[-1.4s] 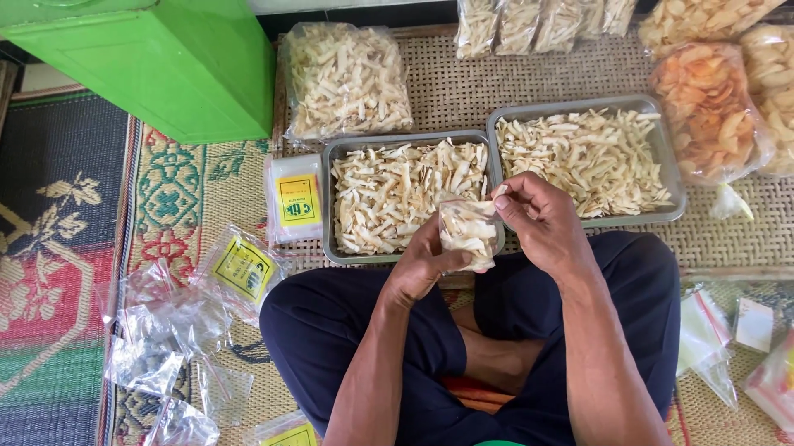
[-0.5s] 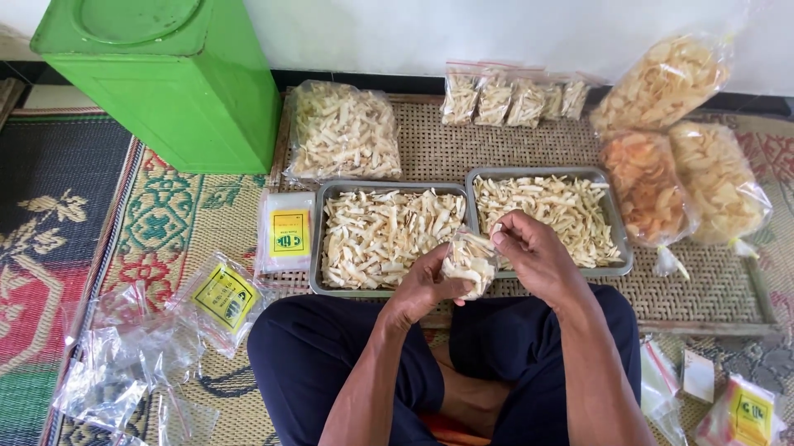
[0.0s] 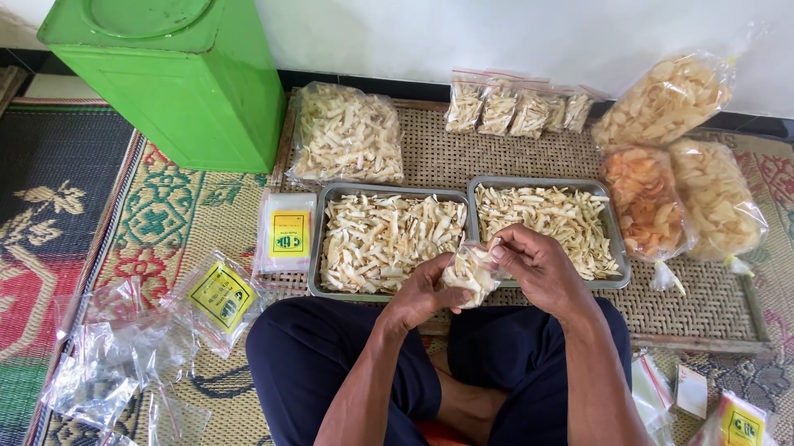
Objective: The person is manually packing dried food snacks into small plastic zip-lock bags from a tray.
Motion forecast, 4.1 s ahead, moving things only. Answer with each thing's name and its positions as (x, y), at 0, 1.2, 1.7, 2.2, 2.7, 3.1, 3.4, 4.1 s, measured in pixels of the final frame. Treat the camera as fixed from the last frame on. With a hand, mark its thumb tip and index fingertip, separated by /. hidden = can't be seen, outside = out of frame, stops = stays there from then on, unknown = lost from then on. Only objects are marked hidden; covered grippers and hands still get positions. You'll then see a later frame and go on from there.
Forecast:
small zip-lock bag filled with snack sticks: (471, 273) (462, 270) (468, 268) (469, 268) (489, 244) (497, 232) (491, 228) (484, 245)
left hand: (474, 295)/(477, 266) (467, 291)/(469, 253) (473, 291)/(474, 256) (468, 271)/(468, 240) (488, 274)/(493, 236) (494, 261)/(500, 225) (487, 230)/(493, 213) (472, 220)/(475, 220)
right hand: (494, 245)/(489, 249) (484, 261)/(481, 264) (498, 257)/(502, 226) (494, 253)/(497, 255) (518, 240)/(520, 218) (520, 216)/(518, 214) (512, 220)/(515, 219) (505, 231)/(507, 227)

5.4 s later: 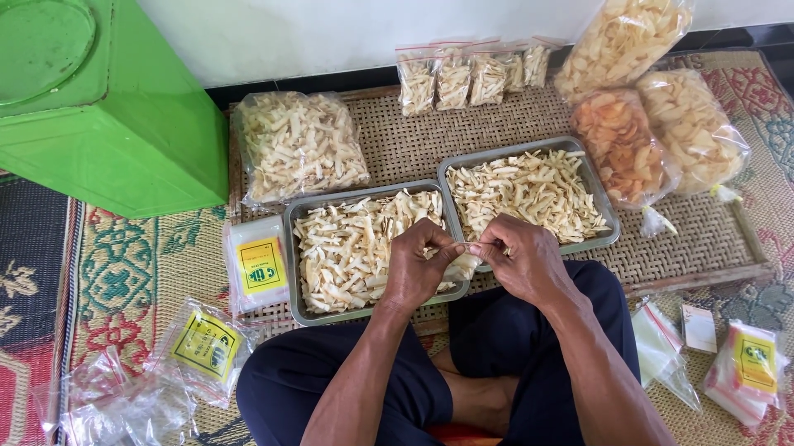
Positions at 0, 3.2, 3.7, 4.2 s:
small zip-lock bag filled with snack sticks: (462, 261) (515, 87) stops
right hand: (471, 243)/(482, 251) (512, 82)/(542, 70) (520, 87)/(556, 75) (493, 213)/(505, 187)

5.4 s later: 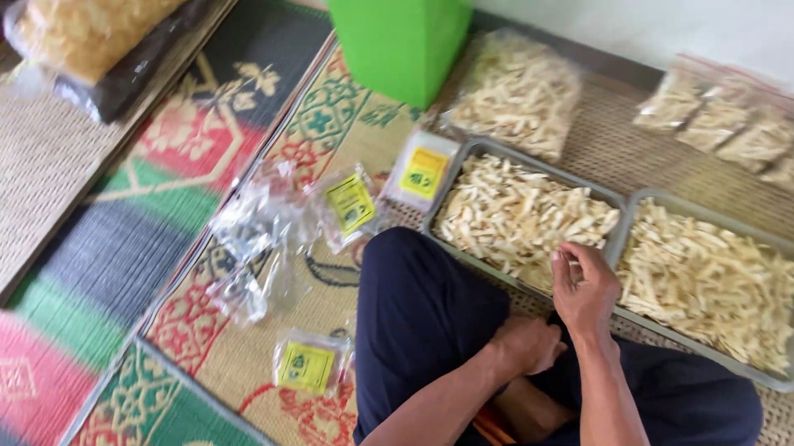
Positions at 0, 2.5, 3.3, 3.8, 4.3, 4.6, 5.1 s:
small empty clear zip-lock bag: hidden (307, 221) (287, 214) (310, 203) (470, 204) (578, 231) (620, 275)
left hand: (563, 349)/(544, 349) (548, 335)/(554, 340) (287, 233)/(283, 235) (343, 224)/(340, 233) (501, 232)/(503, 239) (560, 251)/(560, 260) (583, 287)/(579, 291)
right hand: (555, 261)/(562, 243) (321, 237)/(323, 233) (309, 220)/(300, 225) (329, 223)/(332, 211) (494, 225)/(497, 216) (603, 262)/(597, 259) (606, 280)/(603, 283)

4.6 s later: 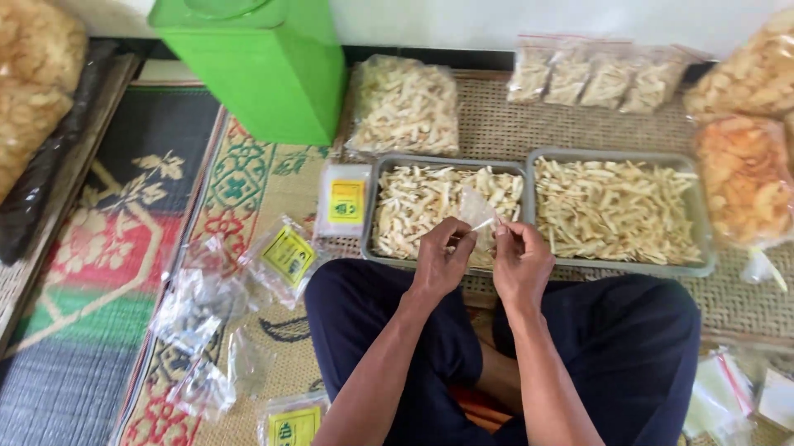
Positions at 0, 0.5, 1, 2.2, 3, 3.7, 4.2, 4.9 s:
small empty clear zip-lock bag: (478, 212) (527, 236) (480, 250) (497, 263) (475, 251) (489, 247) (501, 230) (481, 218)
left hand: (470, 234)/(472, 242) (499, 258)/(498, 262) (478, 255)/(471, 271) (495, 274)/(493, 280) (467, 253)/(484, 249) (493, 250)/(476, 240) (511, 254)/(504, 247) (479, 225)/(461, 245)
right hand: (507, 230)/(502, 229) (523, 243)/(521, 247) (487, 262)/(495, 247) (521, 272)/(535, 250) (495, 258)/(496, 257) (506, 270)/(502, 288) (515, 251)/(525, 278) (471, 131)/(475, 126)

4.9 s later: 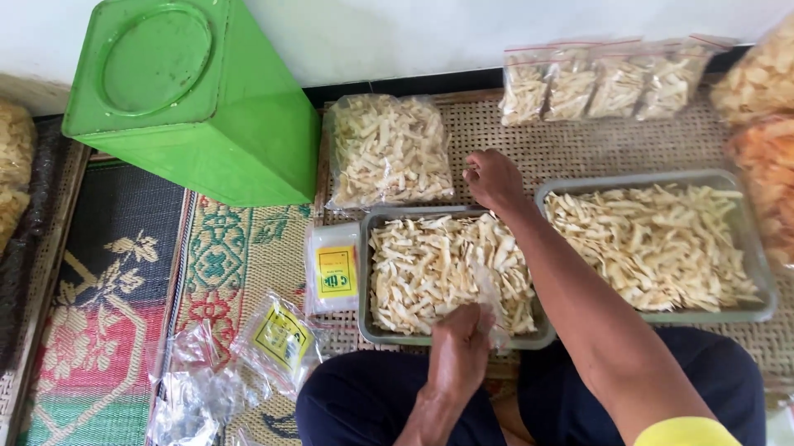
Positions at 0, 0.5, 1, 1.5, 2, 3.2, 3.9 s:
small empty clear zip-lock bag: (489, 301) (490, 290) (482, 271) (484, 284) (471, 283) (526, 309) (511, 350)
left hand: (488, 310)/(469, 340) (481, 309)/(486, 313) (467, 292)/(478, 288) (464, 297)/(463, 282) (459, 286)/(461, 273) (526, 358)/(485, 293) (534, 372)/(511, 314)
right hand: (464, 170)/(467, 163) (453, 156)/(448, 144) (460, 149)/(456, 140) (458, 151)/(459, 137) (533, 283)/(530, 280) (537, 323)/(540, 322) (511, 350)/(515, 345)

